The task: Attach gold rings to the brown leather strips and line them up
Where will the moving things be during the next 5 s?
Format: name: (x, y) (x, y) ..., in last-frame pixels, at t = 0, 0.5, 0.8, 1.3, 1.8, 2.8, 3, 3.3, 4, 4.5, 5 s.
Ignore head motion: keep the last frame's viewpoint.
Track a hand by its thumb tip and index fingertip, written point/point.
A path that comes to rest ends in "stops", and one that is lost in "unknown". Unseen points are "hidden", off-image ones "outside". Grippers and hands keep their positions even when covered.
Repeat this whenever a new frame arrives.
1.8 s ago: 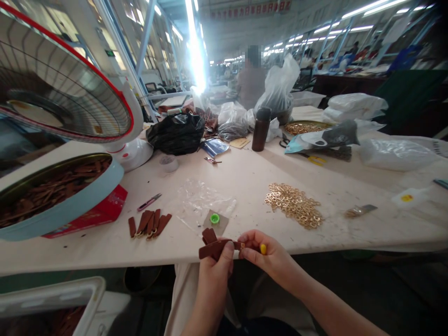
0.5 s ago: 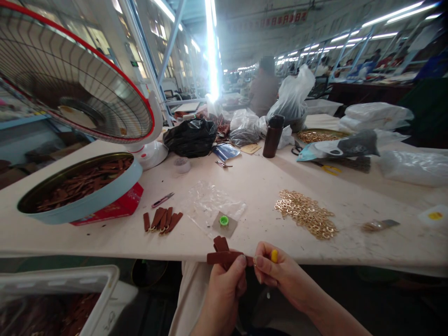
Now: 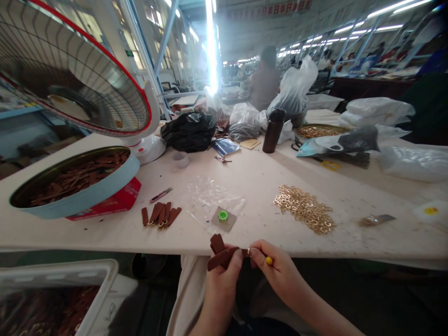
yellow-handled tool: (269, 261) (267, 268) (265, 272) (264, 275) (265, 270) (271, 271) (267, 268) (265, 276) (267, 273) (265, 269) (263, 270)
bunch of brown leather strips: (217, 244) (214, 246) (221, 253) (225, 254) (219, 250) (228, 253) (232, 257) (237, 262) (240, 278) (228, 262) (228, 263)
brown leather strip: (223, 257) (220, 259) (227, 267) (228, 268) (224, 260) (237, 261) (239, 263) (241, 274) (255, 259) (251, 251) (252, 249)
left hand: (240, 250)/(237, 252) (242, 255)/(237, 256) (241, 257)/(239, 258) (243, 259)/(242, 261) (243, 259)/(241, 259) (249, 269)/(245, 273) (249, 272)/(248, 273) (253, 287)/(255, 280) (250, 280)/(248, 287) (250, 269)/(242, 271) (248, 268)/(245, 269)
right hand: (250, 248)/(253, 264) (249, 256)/(246, 260) (249, 260)/(250, 272) (245, 262)/(247, 276) (244, 258)/(254, 275) (248, 269)/(255, 279) (246, 273)/(251, 269) (247, 280)/(255, 280) (245, 270)/(250, 271) (245, 258)/(246, 268) (246, 257)/(247, 268)

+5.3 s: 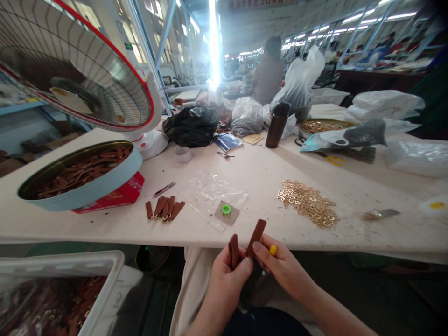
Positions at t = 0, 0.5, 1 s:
yellow-handled tool: (272, 251) (265, 244) (294, 236)
bunch of brown leather strips: (234, 251) (234, 246) (223, 238)
brown leather strip: (255, 238) (251, 231) (241, 226)
left hand: (253, 258)/(247, 261) (252, 253)/(251, 251) (241, 243)/(237, 245)
right hand: (252, 244)/(254, 257) (246, 238)/(246, 248) (295, 215)/(283, 237)

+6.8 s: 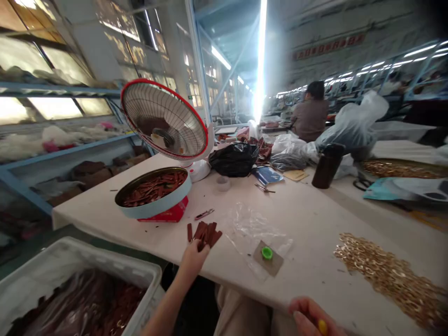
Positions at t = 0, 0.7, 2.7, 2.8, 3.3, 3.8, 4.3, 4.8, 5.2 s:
yellow-handled tool: hidden (282, 309) (365, 274) (362, 272) (364, 278) (328, 304) (336, 321) (328, 318) (328, 326)
bunch of brown leather strips: hidden (228, 256) (264, 291) (264, 292) (266, 281) (268, 270) (270, 274) (276, 282) (276, 283)
brown leather strip: (200, 234) (201, 223) hidden hidden hidden hidden hidden hidden hidden
brown leather strip: hidden hidden hidden hidden hidden (268, 277) (271, 284) (279, 292) (275, 288)
left hand: (210, 248)/(210, 249) (229, 249)/(235, 251) (283, 305)/(275, 299) (283, 305)/(275, 299) unknown

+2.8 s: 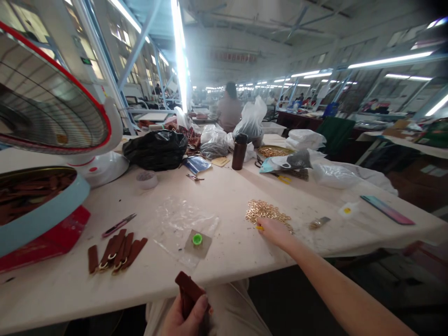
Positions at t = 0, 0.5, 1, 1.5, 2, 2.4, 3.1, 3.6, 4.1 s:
yellow-handled tool: (260, 229) (260, 233) (236, 271) (242, 282) (237, 283) (238, 289) (244, 302) (238, 291) (234, 287)
bunch of brown leather strips: (190, 291) (190, 279) (190, 267) (192, 271) (198, 276) (199, 276) (199, 280) (203, 290) (208, 300)
brown leather strip: hidden hidden (190, 275) (193, 281) (200, 285) (198, 282) (196, 278) (209, 285) (217, 277)
gold ring: hidden hidden (219, 282) (223, 285) (219, 283) (219, 285) (218, 297) (221, 304) hidden
right hand: (258, 229)/(260, 228) (257, 237)/(258, 238) (219, 282)/(225, 282) (220, 287)/(228, 291) (217, 284)/(221, 295) (217, 286)/(226, 300) (223, 301)/(217, 303) (219, 295)/(226, 304) (216, 291)/(220, 293)

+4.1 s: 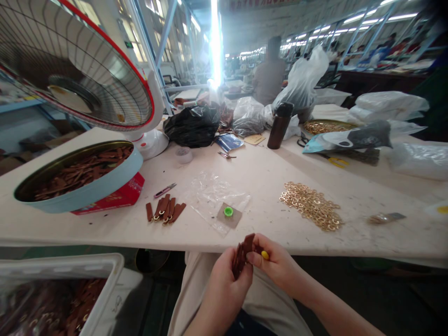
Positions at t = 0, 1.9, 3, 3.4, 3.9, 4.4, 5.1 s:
yellow-handled tool: (265, 255) (250, 200) (269, 231) (253, 236) (253, 247) (255, 253) (254, 255)
bunch of brown leather strips: (239, 259) (205, 229) (212, 241) (216, 247) (219, 249) stops
brown leather strip: (248, 244) (217, 216) (231, 225) (238, 229) (241, 233) (243, 237) (235, 236)
left hand: (249, 262)/(251, 258) (216, 224)/(215, 230) unknown
right hand: (246, 254)/(249, 257) (243, 190)/(240, 201) (260, 218)/(252, 226) (235, 231)/(239, 246) (231, 250)/(229, 249) (235, 256)/(231, 256) (230, 255)/(237, 258)

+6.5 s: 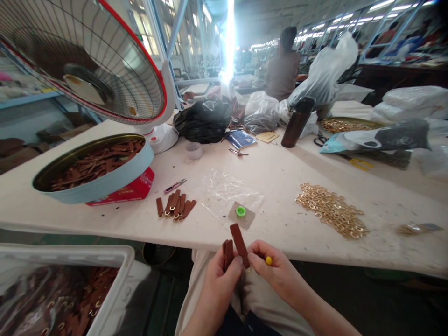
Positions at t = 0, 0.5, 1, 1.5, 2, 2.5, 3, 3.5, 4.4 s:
yellow-handled tool: (269, 260) (264, 263) (265, 266) (266, 266) (273, 273) (273, 275) (266, 274) (264, 282) (261, 281)
bunch of brown leather strips: (227, 254) (228, 257) (230, 259) (232, 259) (234, 263) (228, 264) (224, 260) stops
brown leather strip: (239, 243) (238, 245) (241, 247) (242, 246) (248, 249) (247, 249) (243, 246) (245, 258) (246, 260)
left hand: (244, 257)/(242, 257) (243, 262)/(242, 257) (247, 264)/(246, 262) (248, 266)/(247, 260) (251, 268)/(250, 268) (243, 267)/(242, 269) (241, 262)/(240, 267) stops
right hand: (247, 255)/(251, 265) (242, 261)/(249, 267) (245, 264)/(248, 268) (246, 264)/(248, 267) (251, 268)/(257, 275) (249, 268)/(256, 275) (243, 267)/(245, 272) (243, 277)/(245, 281) (237, 274)/(241, 280)

